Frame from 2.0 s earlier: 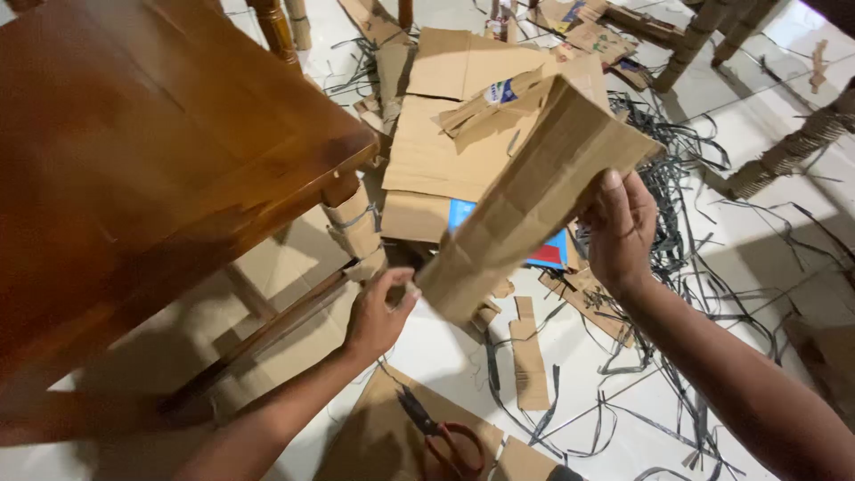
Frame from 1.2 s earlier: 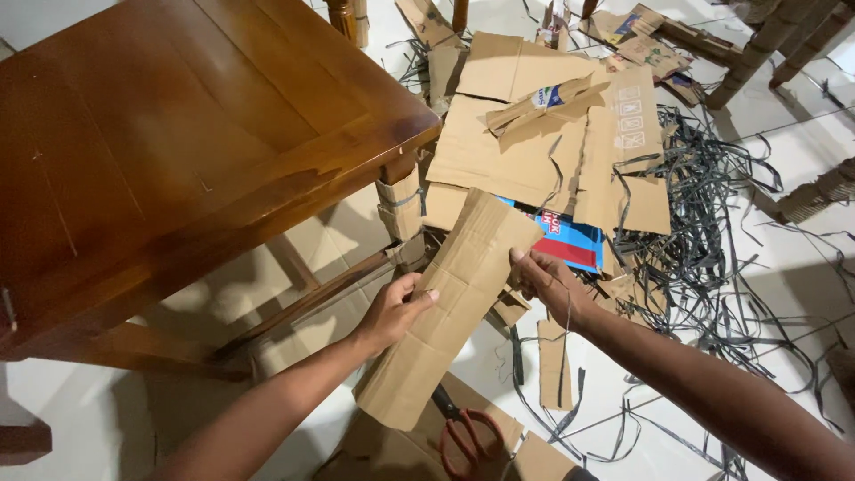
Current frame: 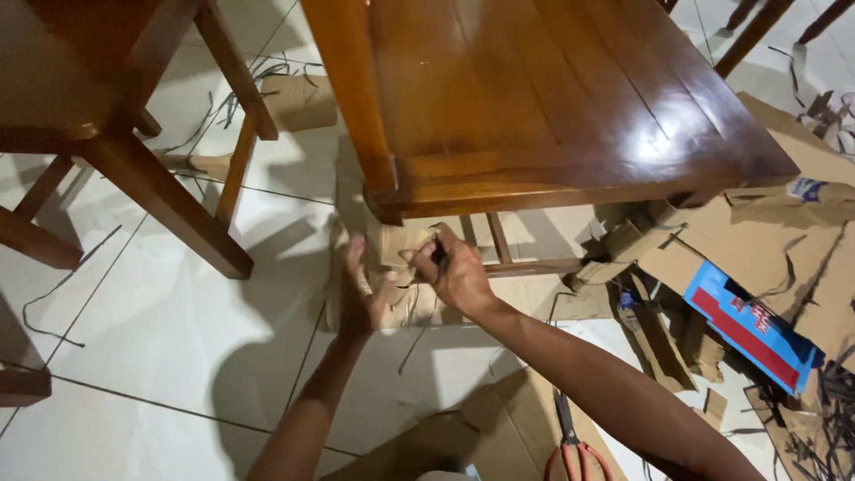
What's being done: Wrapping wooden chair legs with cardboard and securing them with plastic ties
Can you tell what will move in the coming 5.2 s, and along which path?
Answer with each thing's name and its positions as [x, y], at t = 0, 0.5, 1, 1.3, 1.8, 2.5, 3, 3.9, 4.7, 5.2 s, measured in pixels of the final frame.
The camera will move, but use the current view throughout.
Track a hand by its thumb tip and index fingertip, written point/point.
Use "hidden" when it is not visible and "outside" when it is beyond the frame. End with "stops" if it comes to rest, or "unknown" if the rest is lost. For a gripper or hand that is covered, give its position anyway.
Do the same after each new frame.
creased brown cardboard strip: [397, 267] [406, 251] [398, 250] [385, 251] [387, 250] [392, 249] [402, 244] [393, 230] [373, 257] [404, 225]
thin black plastic tie: [417, 301] [437, 291] [490, 255] [472, 258] [413, 300] [415, 249] hidden hidden hidden hidden
left hand: [394, 269]/[357, 236] [422, 253]/[404, 233] [426, 236]/[399, 232] [411, 242]/[394, 234] [417, 248]/[392, 228] [416, 244]/[394, 231] [417, 251]/[404, 237] [420, 255]/[407, 233] [395, 306]/[390, 286] [429, 257]/[428, 241]
right hand: [404, 256]/[423, 252] [419, 239]/[443, 234] [484, 231]/[487, 268] [462, 255]/[456, 257] [412, 314]/[415, 286] [391, 310]/[402, 296] [437, 325]/[443, 301] [367, 233]/[399, 229] [360, 255]/[393, 263] [379, 232]/[418, 241]

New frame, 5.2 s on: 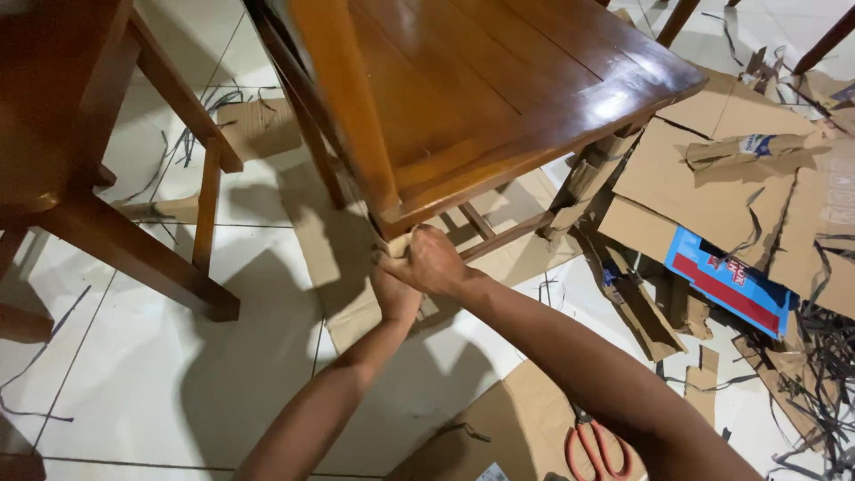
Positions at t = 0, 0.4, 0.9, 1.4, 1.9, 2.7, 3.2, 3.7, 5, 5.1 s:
creased brown cardboard strip: [397, 247] [414, 268] [413, 274] [411, 271] [411, 272] [413, 279] [417, 285] [420, 273] [417, 258] [417, 258]
thin black plastic tie: hidden hidden [451, 255] [418, 280] [411, 271] [379, 265] [391, 274] [408, 295] [443, 272] [448, 272]
left hand: [425, 273]/[421, 257] [434, 276]/[417, 249] [441, 279]/[423, 237] [435, 286]/[426, 251] [420, 298]/[408, 257] [379, 253]/[387, 259] [397, 272]/[395, 275] [429, 294]/[427, 297] [452, 282]/[455, 282] [448, 282]/[452, 282]
right hand: [376, 261]/[416, 262] [400, 292]/[436, 282] [481, 229]/[474, 232] [405, 292]/[399, 273] [398, 276]/[414, 266] [400, 278]/[421, 272] [420, 284]/[436, 271] [422, 275]/[433, 275] [461, 277]/[465, 283] [464, 285]/[472, 289]

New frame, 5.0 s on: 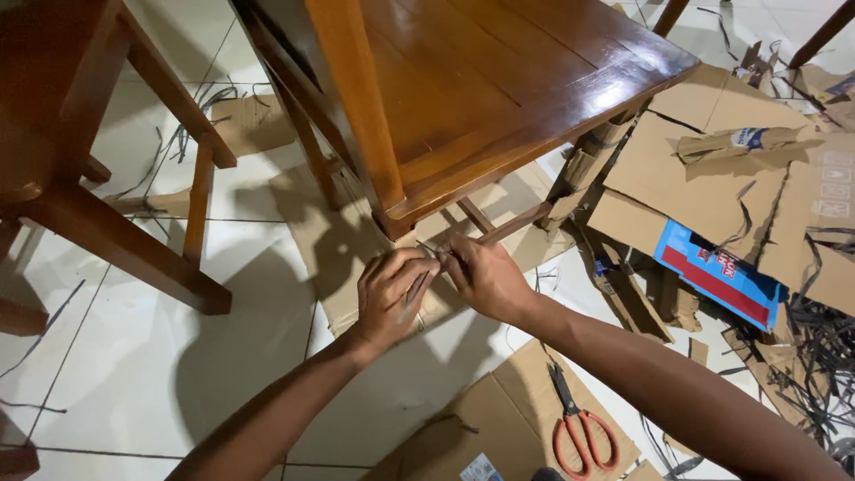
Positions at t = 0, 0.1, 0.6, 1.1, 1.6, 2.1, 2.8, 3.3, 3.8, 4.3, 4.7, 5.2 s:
thin black plastic tie: [427, 257] [433, 257] [429, 271] [409, 278] [396, 272] [418, 270] [423, 248] [418, 258] [417, 261] [417, 262] [403, 255] [400, 254]
left hand: [436, 265]/[439, 266] [433, 267]/[436, 266] [434, 261]/[442, 256] [427, 264]/[434, 262] [418, 260]/[428, 260] [417, 261]/[420, 256] [407, 269]/[410, 262] [403, 267]/[407, 266] [404, 270]/[411, 269] [414, 280]/[408, 280] [365, 267]/[372, 277] [344, 241]/[360, 245]
right hand: [446, 262]/[451, 268] [450, 270]/[457, 274] [446, 284]/[448, 295] [427, 291]/[415, 276] [422, 268]/[421, 270] [435, 294]/[436, 294] [425, 255]/[429, 250] [415, 270]/[424, 271] [415, 281]/[417, 280] [425, 270]/[423, 273] [435, 249]/[436, 250] [439, 255]/[442, 261]

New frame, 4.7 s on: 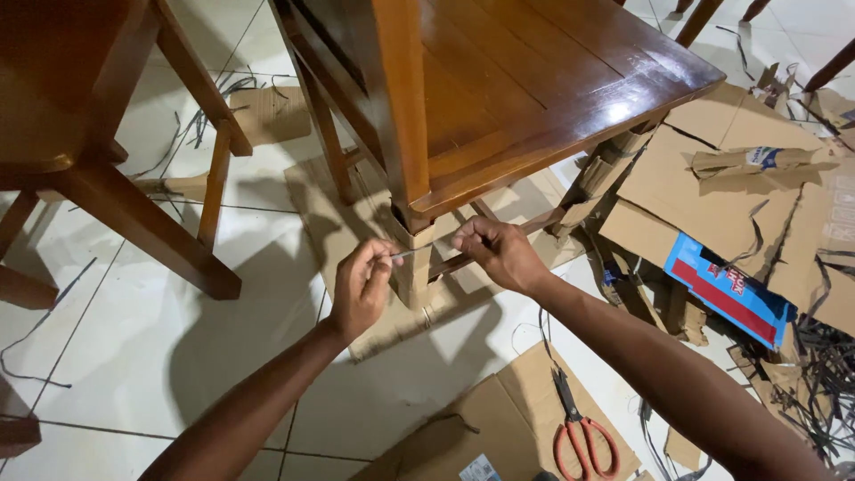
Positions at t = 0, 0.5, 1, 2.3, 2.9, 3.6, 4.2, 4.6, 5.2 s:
left hand: [384, 257]/[390, 267] [366, 229]/[381, 234] [378, 205]/[385, 218] [381, 207]/[387, 218] [383, 205]/[390, 217] [386, 205]/[391, 215] [347, 219]/[354, 215] [409, 256]/[400, 243] [417, 258]/[424, 253]
right hand: [454, 243]/[454, 245] [457, 250]/[459, 256] [455, 245]/[452, 251] [503, 207]/[505, 214] [437, 243]/[439, 240] [431, 252]/[435, 252] [431, 249]/[434, 245] [435, 254]/[435, 249] [432, 297]/[434, 294]

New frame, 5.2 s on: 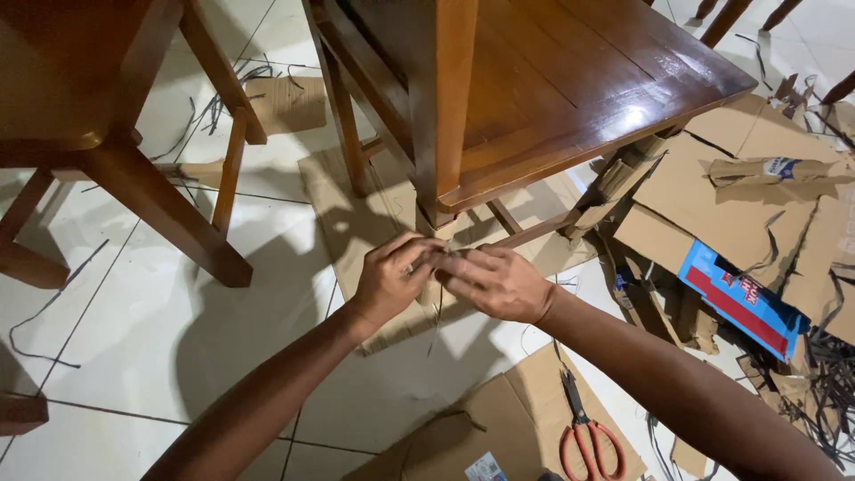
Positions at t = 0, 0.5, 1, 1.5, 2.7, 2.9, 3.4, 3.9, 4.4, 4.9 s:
creased brown cardboard strip: [434, 238] [434, 238] [434, 238] [434, 238] [434, 238] [434, 238] [444, 244] [444, 243] [449, 253] [435, 259]
left hand: [437, 252]/[445, 247] [434, 257]/[437, 255] [431, 258]/[426, 251] [433, 258]/[433, 260] [414, 229]/[412, 227] [416, 244]/[407, 229] [456, 260]/[436, 222] [452, 258]/[449, 251] [448, 259]/[453, 255] [440, 254]/[432, 239]
right hand: [453, 291]/[454, 289] [447, 250]/[452, 244] [441, 256]/[445, 259] [441, 256]/[445, 261] [475, 274]/[478, 276] [467, 290]/[474, 294] [442, 294]/[450, 300] [469, 327]/[472, 325] [567, 367]/[567, 363] [746, 393]/[746, 403]

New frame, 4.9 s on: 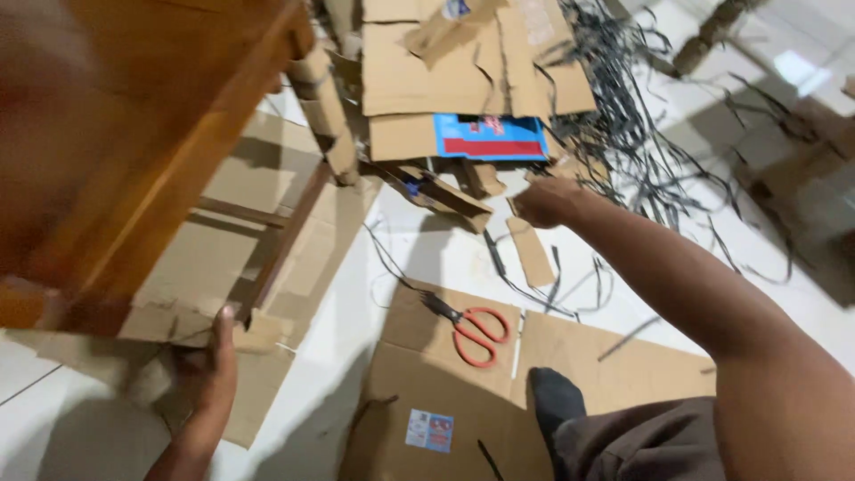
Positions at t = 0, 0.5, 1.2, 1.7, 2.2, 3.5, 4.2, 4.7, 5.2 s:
creased brown cardboard strip: [200, 327] [197, 327] [197, 327] [197, 327] [193, 316] [214, 315] [209, 316] [219, 309] [216, 313]
thin black plastic tie: [545, 303] [521, 289] [403, 314] [329, 343] [325, 353] [203, 356] [199, 349] [252, 292] [227, 320]
left hand: [212, 312]/[205, 299] [362, 377]/[338, 365] [377, 331]/[374, 345] [329, 347]/[331, 351] [226, 307]/[153, 320] [221, 336]/[207, 331] [226, 324]/[213, 326] [232, 329]/[215, 323] [225, 318]/[211, 335]
right hand: [525, 210]/[532, 215] [541, 312]/[514, 301] [434, 304]/[435, 303] [338, 348]/[336, 340] [356, 326]/[364, 327] [185, 368]/[196, 338] [208, 337]/[203, 300] [252, 251]/[269, 254] [224, 300]/[216, 303]

